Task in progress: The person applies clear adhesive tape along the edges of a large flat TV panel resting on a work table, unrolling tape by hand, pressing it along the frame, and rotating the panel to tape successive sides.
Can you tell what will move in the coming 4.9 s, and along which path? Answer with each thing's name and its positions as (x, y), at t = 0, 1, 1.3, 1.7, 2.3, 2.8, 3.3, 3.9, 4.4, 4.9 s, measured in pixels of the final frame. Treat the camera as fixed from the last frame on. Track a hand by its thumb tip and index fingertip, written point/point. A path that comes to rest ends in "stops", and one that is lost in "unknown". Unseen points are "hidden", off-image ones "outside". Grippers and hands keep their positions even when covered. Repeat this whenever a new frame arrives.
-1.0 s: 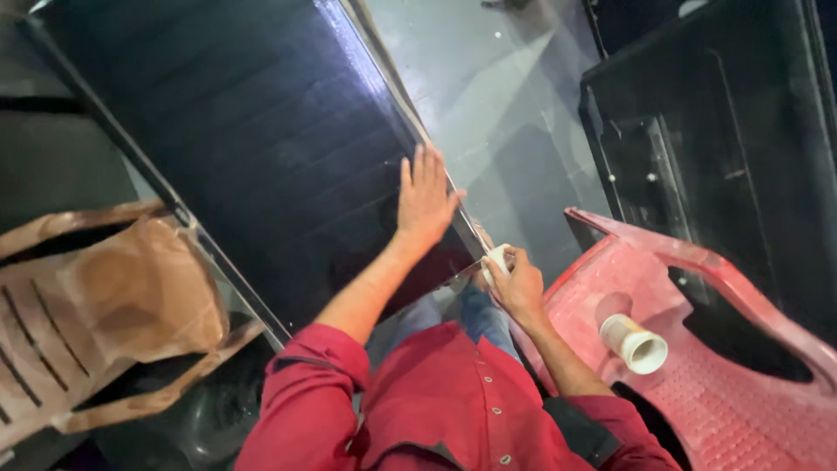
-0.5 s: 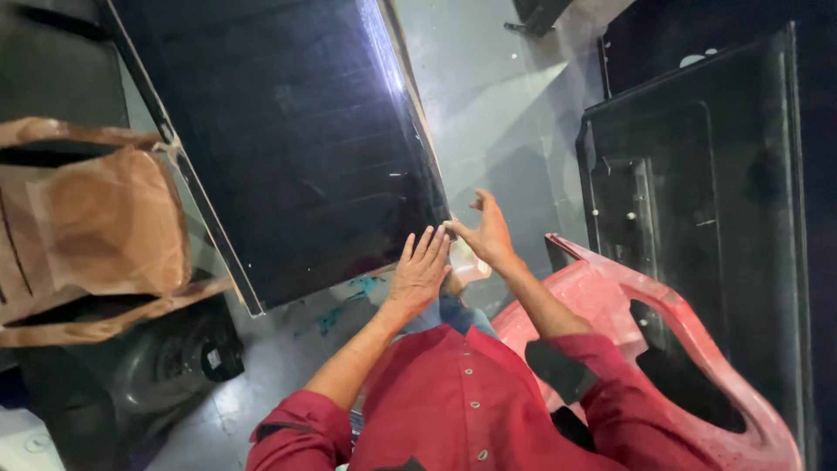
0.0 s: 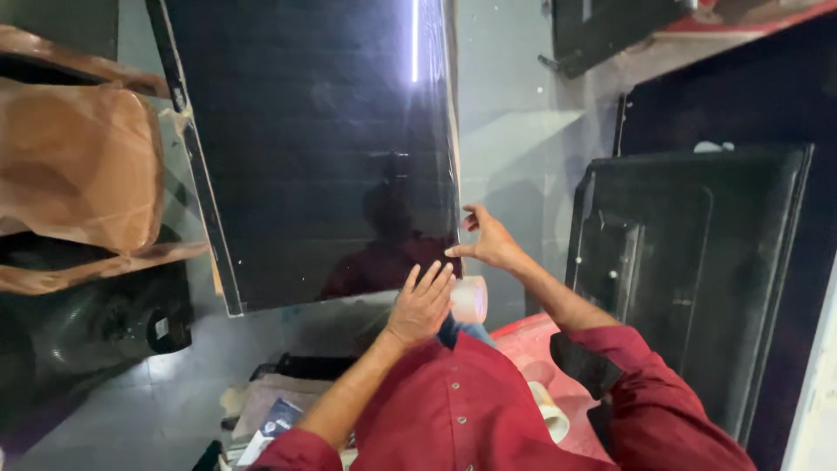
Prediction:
left hand: (451, 303)/(451, 277) (496, 242)/(494, 235) (486, 165)/(481, 154) (455, 35)/(443, 31) outside outside outside outside outside (449, 59)/(425, 61)
right hand: (449, 253)/(467, 205) outside outside outside outside outside outside outside outside outside

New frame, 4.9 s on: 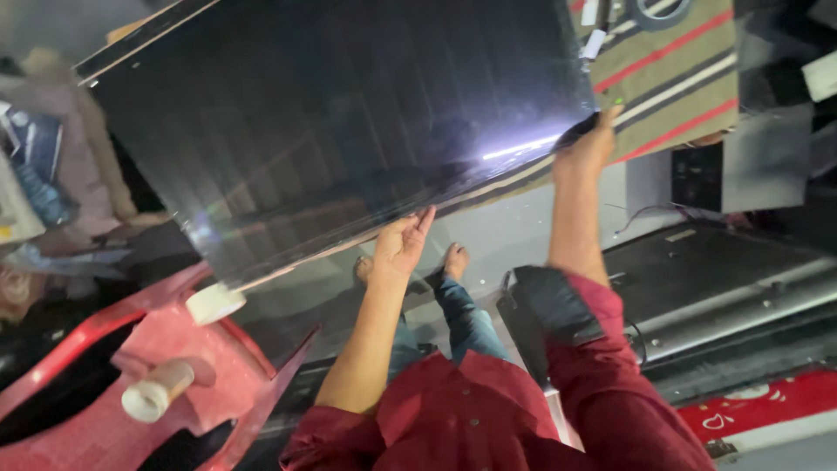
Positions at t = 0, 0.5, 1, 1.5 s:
roll of clear adhesive tape: (214, 302) (214, 302) (246, 289) (235, 298)
left hand: (417, 215)/(411, 193) (243, 297)/(191, 289) (264, 297)/(234, 267) (246, 284)/(251, 277)
right hand: (623, 100)/(589, 86) (533, 163)/(524, 151) (492, 179)/(481, 139) (485, 203)/(476, 197)

